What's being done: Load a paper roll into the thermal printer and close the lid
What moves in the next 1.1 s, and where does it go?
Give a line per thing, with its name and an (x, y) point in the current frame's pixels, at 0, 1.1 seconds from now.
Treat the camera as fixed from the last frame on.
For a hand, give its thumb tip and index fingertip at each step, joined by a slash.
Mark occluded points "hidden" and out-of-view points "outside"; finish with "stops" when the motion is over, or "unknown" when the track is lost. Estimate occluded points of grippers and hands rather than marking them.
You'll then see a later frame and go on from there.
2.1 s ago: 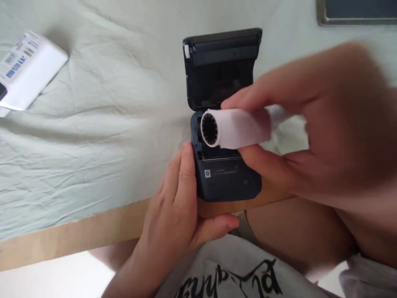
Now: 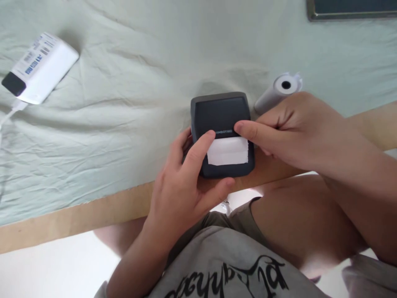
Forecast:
left hand: (227, 177)/(212, 133) (231, 178)/(193, 119)
right hand: (225, 128)/(281, 146) (241, 123)/(265, 138)

